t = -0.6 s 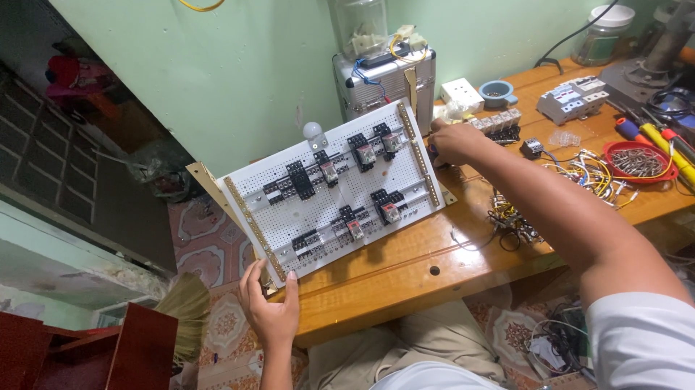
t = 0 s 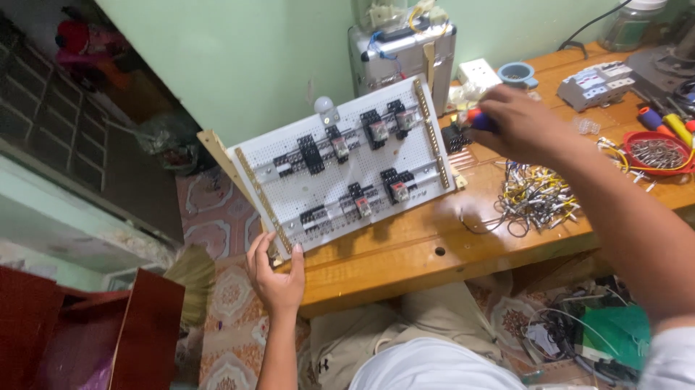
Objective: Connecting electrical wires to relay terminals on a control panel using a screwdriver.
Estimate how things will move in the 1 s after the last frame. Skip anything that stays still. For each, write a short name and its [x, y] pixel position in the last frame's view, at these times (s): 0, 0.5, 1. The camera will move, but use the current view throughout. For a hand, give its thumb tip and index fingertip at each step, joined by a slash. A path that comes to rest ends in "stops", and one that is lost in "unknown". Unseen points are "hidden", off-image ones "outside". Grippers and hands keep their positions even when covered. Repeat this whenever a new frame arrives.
blue and orange screwdriver: [475, 118] [462, 244] [444, 240]
left hand: [294, 248]/[276, 234] [299, 250]/[283, 235] [382, 223]/[370, 194]
right hand: [467, 135]/[474, 118] [457, 253]/[461, 239] [442, 254]/[444, 237]

